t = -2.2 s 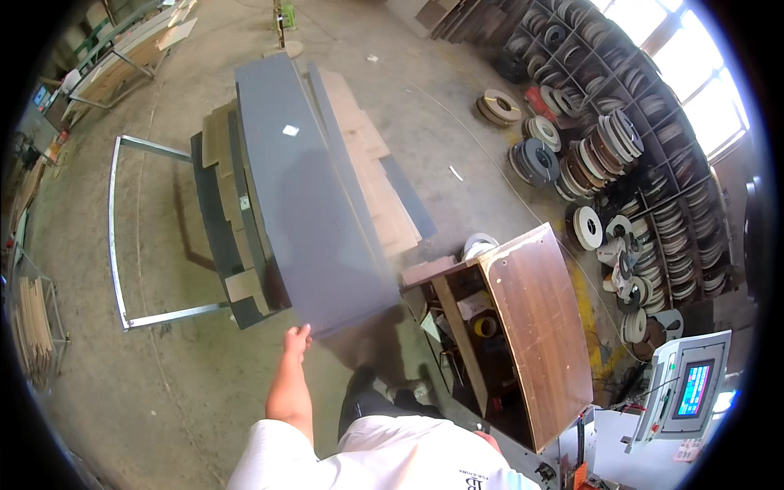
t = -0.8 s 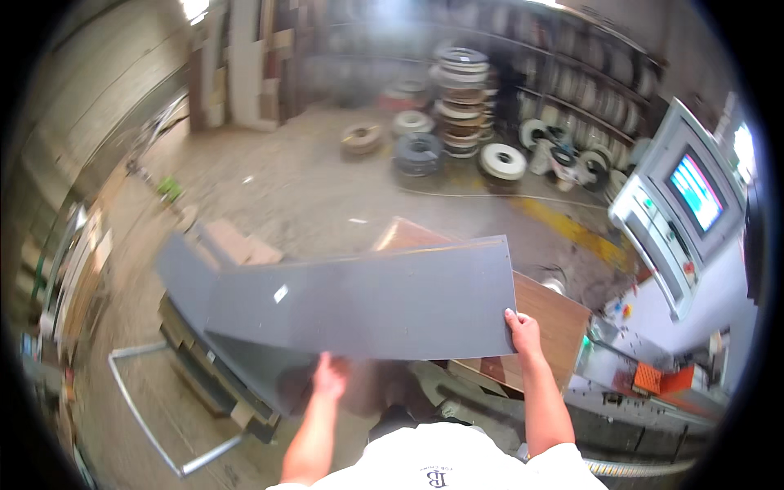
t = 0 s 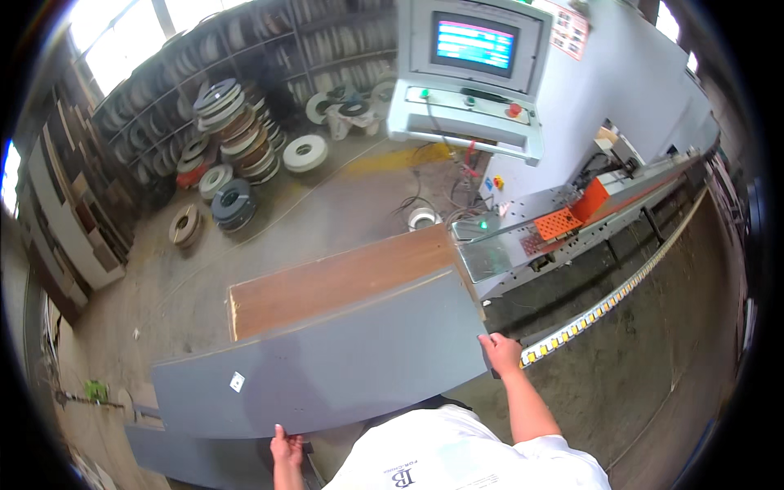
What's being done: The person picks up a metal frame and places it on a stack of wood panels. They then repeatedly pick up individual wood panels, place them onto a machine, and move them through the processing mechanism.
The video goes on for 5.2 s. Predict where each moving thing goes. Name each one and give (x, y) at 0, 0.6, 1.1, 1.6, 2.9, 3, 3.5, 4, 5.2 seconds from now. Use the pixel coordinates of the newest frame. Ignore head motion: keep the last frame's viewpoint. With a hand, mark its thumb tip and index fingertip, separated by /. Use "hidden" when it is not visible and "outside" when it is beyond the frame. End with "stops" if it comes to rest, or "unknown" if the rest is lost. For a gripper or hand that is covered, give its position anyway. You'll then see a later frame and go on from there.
long grey wood panel with white label: (325, 371) (410, 320) (425, 313) (458, 300) (496, 288) (506, 288) (535, 283) (665, 208) (665, 208)
left hand: (275, 426)/(285, 425) (295, 400)/(306, 398) (308, 390)/(314, 393) (345, 382)/(351, 382) (366, 440)/(364, 440) (354, 454)/(353, 453) (357, 448)/(356, 447) (340, 441)/(345, 440) (307, 477)/outside
right hand: (482, 339)/(492, 346) (507, 350)/(510, 346) (535, 340)/(525, 333) (561, 326)/(550, 318) (434, 367)/(435, 379) (421, 369)/(421, 382) (461, 347)/(457, 361) (448, 372)/(452, 382) (428, 397)/(436, 390)

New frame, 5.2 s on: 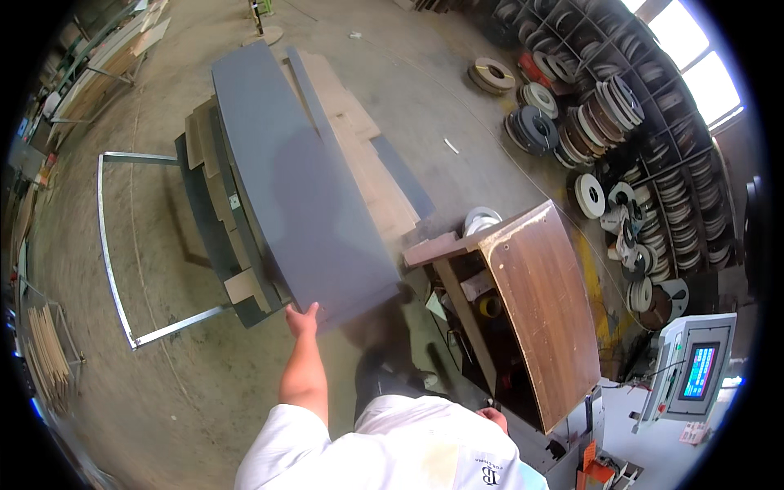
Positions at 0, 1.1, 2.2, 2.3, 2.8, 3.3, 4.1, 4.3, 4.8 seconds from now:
long grey wood panel: (300, 184) (297, 190) (433, 222) (455, 232) (542, 333) (567, 387) (578, 404) (579, 409) (582, 427)
left hand: (316, 304)/(288, 306) (324, 341)/(318, 343) (410, 289)/(419, 301) (376, 252)/(380, 262) (399, 269)/(401, 275) (471, 341)/(465, 341) (480, 308)/(474, 311) (476, 312)/(471, 317) (497, 359)/(491, 362)
right hand: (477, 414)/(479, 415) (473, 402)/(476, 401) (509, 332)/(502, 334) (533, 341)/(524, 347) (550, 416)/(540, 417) (535, 457)/(531, 460) (528, 461)/(522, 454) (530, 465)/(525, 456) (535, 480)/(530, 471)

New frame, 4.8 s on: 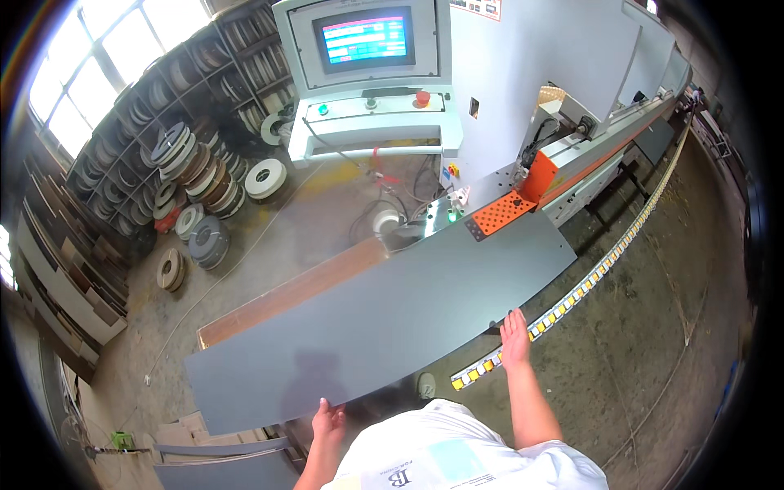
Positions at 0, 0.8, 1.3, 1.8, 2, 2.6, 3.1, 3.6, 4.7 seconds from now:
long grey wood panel: (390, 321) (408, 312) (419, 303) (436, 297) (449, 289) (497, 267) (533, 246) (644, 157) (644, 157)
long grey wood panel: (227, 474) (227, 474) (227, 474) (227, 474) (227, 474) (227, 474) (227, 474) (227, 474) outside
left hand: (321, 399)/(331, 398) (381, 392)/(384, 389) (332, 348)/(307, 331) (324, 339)/(298, 323) (356, 372)/(328, 352) (376, 434)/(372, 430) (357, 451)/(359, 449) (325, 476)/(333, 472) outside
right hand: (521, 315)/(516, 308) (452, 340)/(454, 354) (500, 308)/(502, 324) (445, 351)/(449, 366) (448, 345)/(448, 360) (497, 310)/(498, 326) (462, 335)/(465, 348) (419, 390)/(425, 393) (354, 424)/(360, 419)

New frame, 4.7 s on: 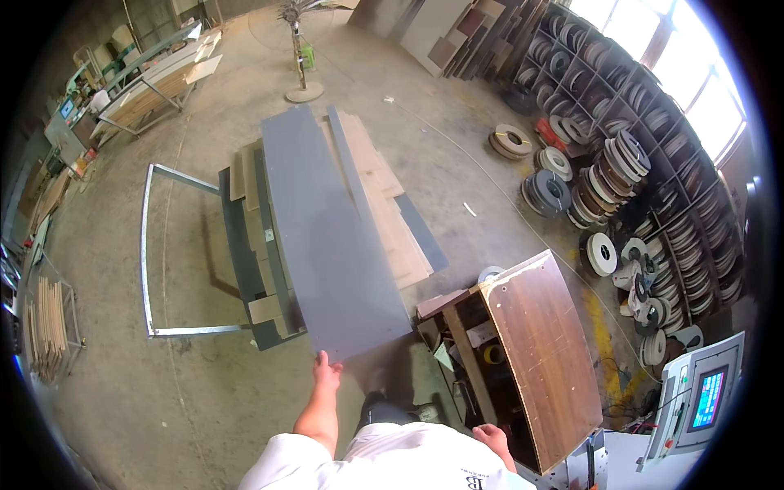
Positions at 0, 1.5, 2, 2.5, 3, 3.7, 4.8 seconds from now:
long grey wood panel: (328, 233) (463, 288) (493, 302) (540, 374) (571, 441) (571, 444) (579, 470)
left hand: (321, 350)/(324, 351) (400, 292)/(409, 296) (398, 289)/(397, 293) (442, 340)/(441, 340) (497, 424)/(490, 425) (477, 347)/(474, 353) (501, 423)/(488, 428)
right hand: (475, 430)/(476, 432) (552, 378)/(546, 376) (563, 414)/(556, 424) (537, 476)/(527, 485) outside outside outside

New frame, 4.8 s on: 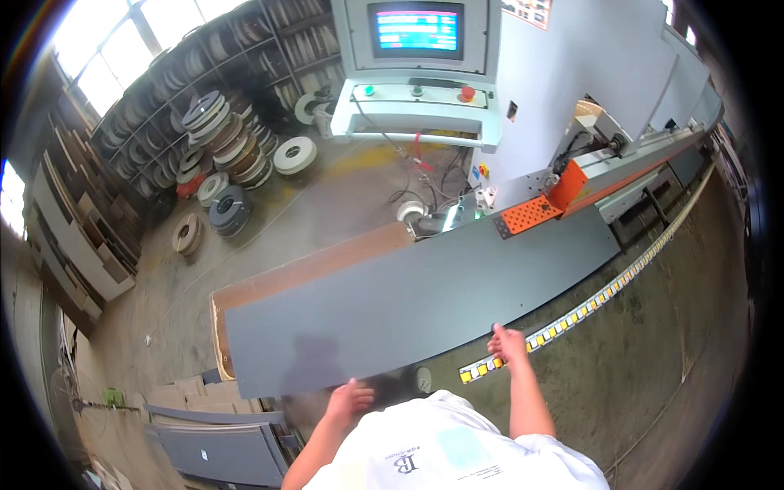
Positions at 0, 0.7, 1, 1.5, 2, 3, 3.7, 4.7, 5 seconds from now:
long grey wood panel: (429, 298) (406, 297) (435, 294) (486, 286) (558, 276) (714, 203) stops
left hand: (353, 379)/(364, 385) (337, 380)/(345, 389) (369, 374)/(377, 380) (362, 411)/(362, 410) (353, 417)/(351, 416) (342, 430)/(346, 430) (302, 473)/(307, 476) (281, 473)/(286, 466) (291, 454)/(297, 445)
right hand: (497, 325)/(495, 338) (507, 315)/(506, 330) (532, 300)/(530, 317) (470, 334)/(472, 349) (431, 351)/(431, 366) (419, 362)/(419, 368) (418, 390)/(432, 389) (311, 424)/(317, 421) (275, 430)/(282, 425)

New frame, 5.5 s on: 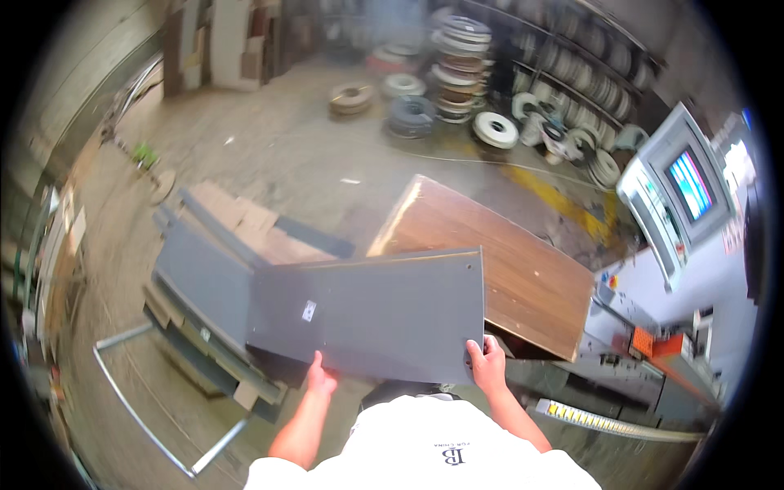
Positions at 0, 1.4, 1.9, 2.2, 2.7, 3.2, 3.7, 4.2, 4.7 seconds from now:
shorter grey wood panel with white label: (365, 315) (554, 338) (573, 341) (582, 344) (606, 356) (611, 360) (615, 366) (615, 366) hidden
left hand: (317, 351)/(328, 349) (410, 308)/(406, 306) (440, 322)/(438, 309) (449, 329)/(444, 314) (497, 354)/(487, 336) (495, 367)/(492, 359) (373, 391)/(374, 391) (313, 394)/(317, 393) (296, 383)/(303, 383)
right hand: (473, 343)/(476, 344) (559, 399)/(553, 400) (577, 394)/(569, 390) (586, 400)/(577, 392) (606, 407)/(597, 399) (585, 399)/(580, 394) (513, 374)/(506, 376) (490, 396)/(495, 398) (475, 394)/(480, 394)

